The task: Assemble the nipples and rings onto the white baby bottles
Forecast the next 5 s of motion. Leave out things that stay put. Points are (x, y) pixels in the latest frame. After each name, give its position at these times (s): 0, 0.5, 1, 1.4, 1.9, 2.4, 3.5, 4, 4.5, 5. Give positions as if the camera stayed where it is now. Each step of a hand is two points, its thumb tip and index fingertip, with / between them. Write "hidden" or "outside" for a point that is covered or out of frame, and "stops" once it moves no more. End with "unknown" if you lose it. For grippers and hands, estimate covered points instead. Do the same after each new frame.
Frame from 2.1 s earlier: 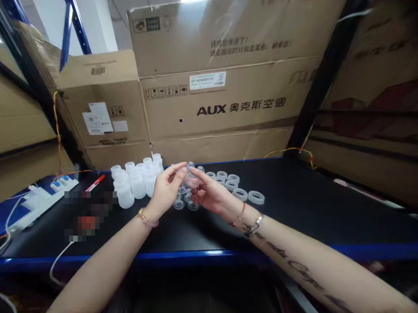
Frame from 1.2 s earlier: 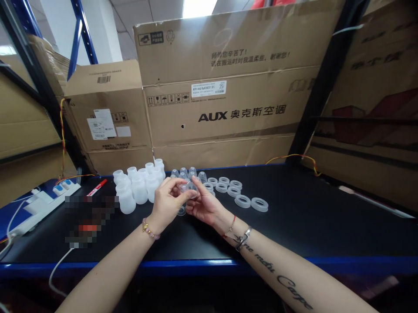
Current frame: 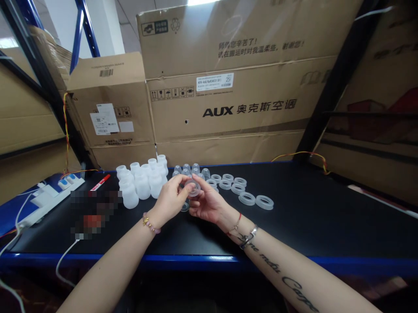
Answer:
clear silicone nipple: (192, 187) (185, 182) (187, 185) (188, 188) (188, 189) (189, 189) (187, 190) (188, 188) stops
translucent screw ring: (193, 188) (185, 182) (188, 184) (188, 186) (188, 186) (189, 187) (187, 189) (188, 187) stops
left hand: (193, 184)/(193, 183) (186, 177)/(186, 179) (191, 181)/(190, 182) (192, 184)/(194, 185) (191, 185)/(194, 187) (185, 185)/(190, 187) (184, 192)/(190, 184) (182, 186)/(188, 185) (184, 186)/(191, 181) (190, 185)/(187, 182)
right hand: (191, 174)/(192, 190) (188, 177)/(188, 185) (185, 183)/(191, 192) (186, 186)/(192, 195) (188, 186)/(188, 192) (191, 187)/(187, 194) (190, 190)/(187, 197) (188, 188)/(189, 193) (189, 184)/(189, 189) (192, 185)/(189, 190)

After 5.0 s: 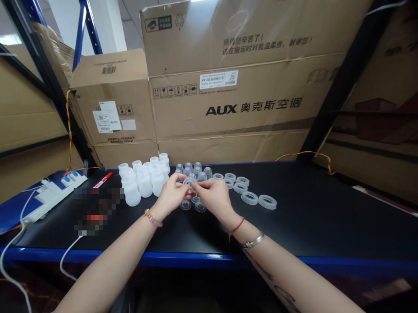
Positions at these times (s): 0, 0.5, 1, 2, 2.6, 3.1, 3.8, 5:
left hand: (192, 183)/(189, 180) (191, 184)/(194, 184) (188, 182)/(192, 185) (187, 187)/(193, 179) (190, 183)/(195, 181) (188, 184)/(194, 184) (189, 182)/(194, 179) (195, 183)/(198, 179)
right hand: (194, 183)/(191, 189) (195, 185)/(191, 189) (191, 184)/(190, 190) (192, 184)/(192, 191) (194, 183)/(195, 195) (194, 184)/(196, 197) (191, 182)/(192, 190) (192, 173)/(196, 186)

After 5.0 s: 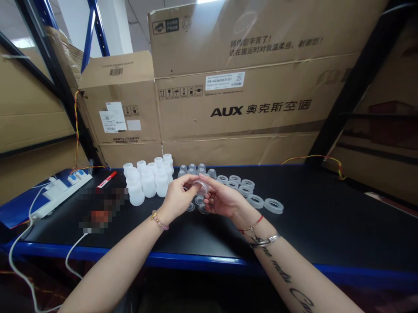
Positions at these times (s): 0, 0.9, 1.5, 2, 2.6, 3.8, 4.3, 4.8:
clear silicone nipple: (201, 188) (202, 189) (203, 188) (207, 184) (209, 183) (206, 183) (202, 182) (199, 182)
translucent screw ring: (201, 188) (202, 189) (203, 188) (207, 185) (209, 184) (206, 185) (201, 185) (199, 185)
white baby bottle: (162, 184) (162, 184) (162, 184) (162, 184) (161, 180) (191, 205) (192, 209) (191, 205)
left hand: (199, 184)/(202, 180) (203, 186)/(204, 186) (201, 185)/(205, 184) (196, 178)/(195, 169) (168, 178)/(161, 172) (208, 196)/(196, 173) (210, 197)/(207, 191) (210, 196)/(202, 185)
right hand: (197, 175)/(201, 188) (197, 176)/(206, 191) (198, 175)/(206, 190) (202, 173)/(208, 188) (205, 171)/(211, 186) (203, 173)/(209, 185) (195, 177)/(195, 184) (194, 177)/(194, 184)

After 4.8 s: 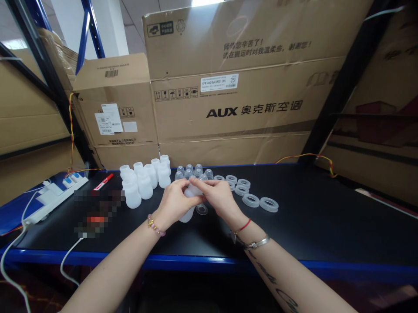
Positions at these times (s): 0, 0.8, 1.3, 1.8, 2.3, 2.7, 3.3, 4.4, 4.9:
white baby bottle: (188, 206) (190, 196) (187, 202) (190, 193) stops
left hand: (206, 197)/(198, 186) (203, 194)/(199, 187) (198, 209)/(198, 192) (204, 200)/(196, 182) (198, 200)/(192, 179) (198, 196)/(190, 183) (197, 198)/(191, 178) stops
right hand: (190, 178)/(191, 185) (190, 178)/(190, 184) (190, 179)/(191, 185) (195, 174)/(194, 184) (197, 172)/(196, 182) (196, 172)/(200, 188) (197, 172)/(199, 186) (197, 173)/(198, 184) (197, 173)/(204, 188)

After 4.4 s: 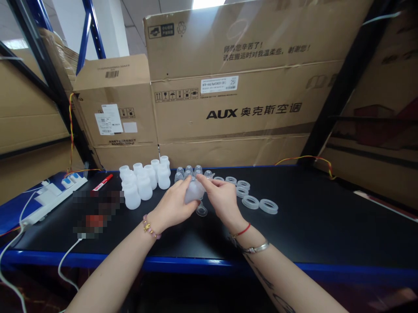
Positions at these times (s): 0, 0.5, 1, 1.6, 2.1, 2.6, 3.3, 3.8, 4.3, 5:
clear silicone nipple: hidden hidden hidden hidden (205, 170) (208, 174) (208, 174) (211, 176) (211, 176) (207, 170)
white baby bottle: (193, 193) (192, 193) (190, 192) (192, 193) (189, 192) (188, 202) (190, 198) (194, 195) (191, 200) (193, 196)
left hand: (197, 200)/(193, 176) (195, 202)/(190, 177) (194, 198)/(188, 185) (198, 201)/(194, 177) (204, 196)/(197, 192) (202, 195)/(199, 202) (203, 193)/(197, 198) (204, 200)/(201, 184) (202, 189)/(204, 195) (205, 193)/(203, 185)
right hand: (197, 174)/(198, 185) (197, 174)/(204, 190) (194, 174)/(198, 189) (196, 174)/(199, 184) (201, 168)/(215, 190) (200, 171)/(212, 192) (197, 170)/(212, 188) (199, 173)/(209, 186) (198, 171)/(212, 185) (194, 172)/(197, 181)

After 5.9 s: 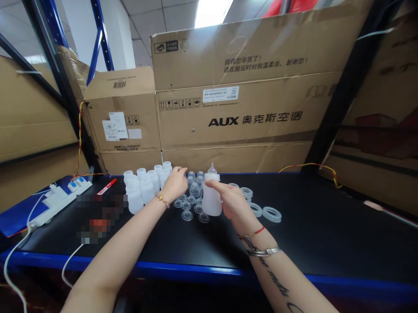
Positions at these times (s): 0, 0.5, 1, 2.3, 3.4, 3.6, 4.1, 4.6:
clear silicone nipple: (212, 168) (202, 173) (200, 174) (196, 173) (193, 172) (194, 172) (192, 169) (196, 170)
translucent screw ring: (212, 177) (205, 183) (204, 183) (199, 181) (197, 180) (198, 180) (196, 176) (200, 177)
white baby bottle: (212, 198) (210, 204) (210, 204) (204, 204) (204, 197) stops
clear dome bottle cap: (184, 175) (182, 177) (185, 168) (194, 174) (190, 172) (191, 172) (190, 169) (194, 171)
left hand: (183, 178)/(187, 170) (185, 185)/(184, 182) (186, 164)/(183, 161) (206, 184)/(203, 169) (202, 173)/(198, 165) (203, 173)/(199, 167) (202, 170)/(197, 161) (207, 175)/(199, 160)
right hand: (204, 182)/(207, 187) (200, 189)/(204, 193) (198, 189)/(203, 194) (191, 189)/(195, 191) (197, 197)/(202, 196) (198, 198)/(202, 196) (196, 195)/(198, 192) (196, 194)/(198, 191)

